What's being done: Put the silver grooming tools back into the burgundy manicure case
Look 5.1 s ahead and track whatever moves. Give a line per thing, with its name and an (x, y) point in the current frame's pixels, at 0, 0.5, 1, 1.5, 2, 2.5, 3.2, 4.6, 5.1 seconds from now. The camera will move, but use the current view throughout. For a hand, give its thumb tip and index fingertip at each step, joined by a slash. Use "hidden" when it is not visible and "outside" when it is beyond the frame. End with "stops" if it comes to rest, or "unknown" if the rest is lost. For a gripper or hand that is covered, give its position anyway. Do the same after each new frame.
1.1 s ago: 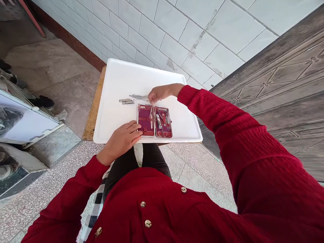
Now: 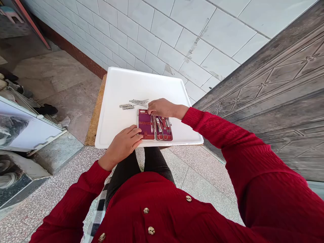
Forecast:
slim silver manicure tool: (152, 125) (152, 125) (152, 125) (152, 124) (152, 121) (152, 98) (145, 99) hidden hidden
left hand: (140, 140)/(143, 138) (141, 141)/(143, 138) (141, 141)/(143, 138) (140, 141)/(143, 139) (140, 140)/(143, 138) (140, 140)/(143, 138) (140, 140)/(143, 137) (141, 108)/(142, 109) (138, 110)/(141, 110)
right hand: (152, 114)/(151, 117) (153, 115)/(153, 118) (154, 112)/(153, 117) (152, 114)/(153, 117) (152, 112)/(152, 115) (152, 100)/(152, 99) (147, 101)/(147, 102) (167, 112)/(168, 112) (169, 107)/(170, 108)

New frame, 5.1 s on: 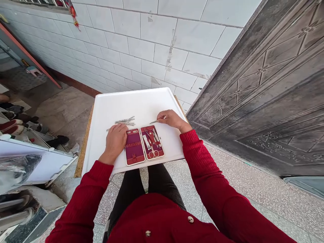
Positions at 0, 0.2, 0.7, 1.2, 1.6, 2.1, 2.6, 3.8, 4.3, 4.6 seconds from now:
silver cuticle nippers: (151, 136) (151, 136) (152, 135) (153, 122) (155, 115) (153, 118) stops
large silver nail clipper: (147, 142) (147, 142) (147, 142) (147, 142) (147, 142) (147, 142) (147, 143) (161, 129) stops
small silver scissors: (153, 151) (153, 151) (153, 151) (153, 151) (153, 151) (153, 151) hidden (154, 153) (154, 152) (157, 160)
right hand: (156, 121)/(158, 122) (156, 119)/(160, 119) (154, 126)/(159, 128) (159, 115)/(161, 119) (161, 107)/(164, 112) (151, 117)/(157, 121) (150, 148)/(155, 151) (159, 151)/(159, 154) (161, 152)/(162, 155) (164, 160)/(166, 162)

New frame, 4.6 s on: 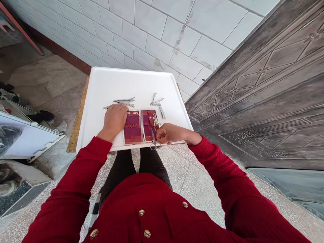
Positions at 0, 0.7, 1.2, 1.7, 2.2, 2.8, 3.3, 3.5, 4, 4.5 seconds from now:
small silver scissors: (154, 142) (161, 104) hidden hidden hidden hidden hidden hidden hidden hidden
small silver nail clipper: (155, 122) (155, 122) (157, 122) (157, 107) (156, 102) hidden hidden hidden hidden hidden
thin silver grooming tool: hidden hidden hidden (155, 123) (155, 123) (155, 123) (155, 123) (154, 123) (154, 117) (156, 103)
right hand: (161, 143)/(163, 145) (164, 106)/(166, 108) (153, 117)/(158, 121) (156, 101)/(159, 105) (157, 102)/(157, 101) (154, 117)/(156, 119) (155, 118)/(155, 123) (155, 120)/(155, 123) (154, 111)/(154, 112) (159, 100)/(158, 103)

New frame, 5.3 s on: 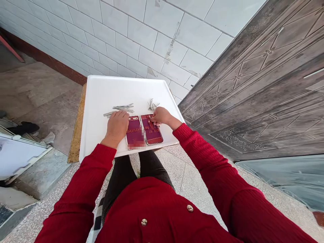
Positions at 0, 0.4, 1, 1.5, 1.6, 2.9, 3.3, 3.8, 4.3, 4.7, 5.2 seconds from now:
thin silver grooming pick: (156, 124) (154, 109) (156, 109) (156, 109) (156, 109) hidden hidden hidden hidden hidden hidden
left hand: (127, 119)/(130, 119) (127, 118)/(131, 118) (112, 124)/(117, 119) (124, 146)/(127, 140) (124, 146)/(127, 140) (123, 147)/(128, 143) stops
right hand: (152, 121)/(154, 124) (157, 109)/(157, 113) (159, 107)/(158, 111) (157, 106)/(158, 110) (156, 107)/(155, 110) (128, 109)/(126, 112) (128, 110)/(126, 113) (132, 109)/(126, 112) (130, 109)/(128, 112) (129, 108)/(128, 112) (127, 107)/(126, 111)

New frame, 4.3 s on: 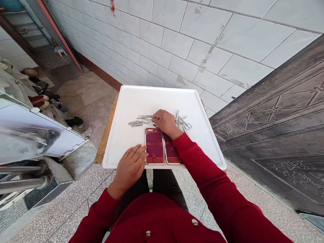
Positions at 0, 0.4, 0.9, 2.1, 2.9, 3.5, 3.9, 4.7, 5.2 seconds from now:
slender silver manicure stick: hidden hidden hidden hidden hidden hidden (146, 116) (152, 110) (147, 128)
right hand: (155, 118)/(152, 121) (154, 118)/(152, 121) (152, 116)/(150, 120) (154, 116)/(152, 119) (153, 119)/(150, 122) (153, 116)/(152, 120) (153, 114)/(152, 117) (155, 116)/(152, 114) (147, 129)/(143, 118)

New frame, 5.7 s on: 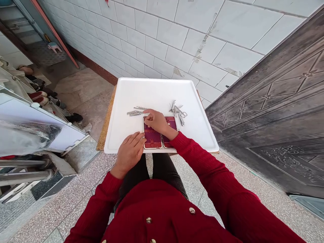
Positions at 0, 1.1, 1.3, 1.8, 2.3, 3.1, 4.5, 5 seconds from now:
slender silver manicure stick: (145, 122) (145, 123) (145, 124) (146, 126) (146, 126) (146, 126) (145, 129) (145, 129)
right hand: (146, 122)/(142, 115) (147, 120)/(142, 120) (147, 120)/(142, 120) (148, 120)/(143, 120) (149, 120)/(144, 120) (149, 122)/(144, 123) (151, 112)/(147, 114) (151, 110)/(149, 112)

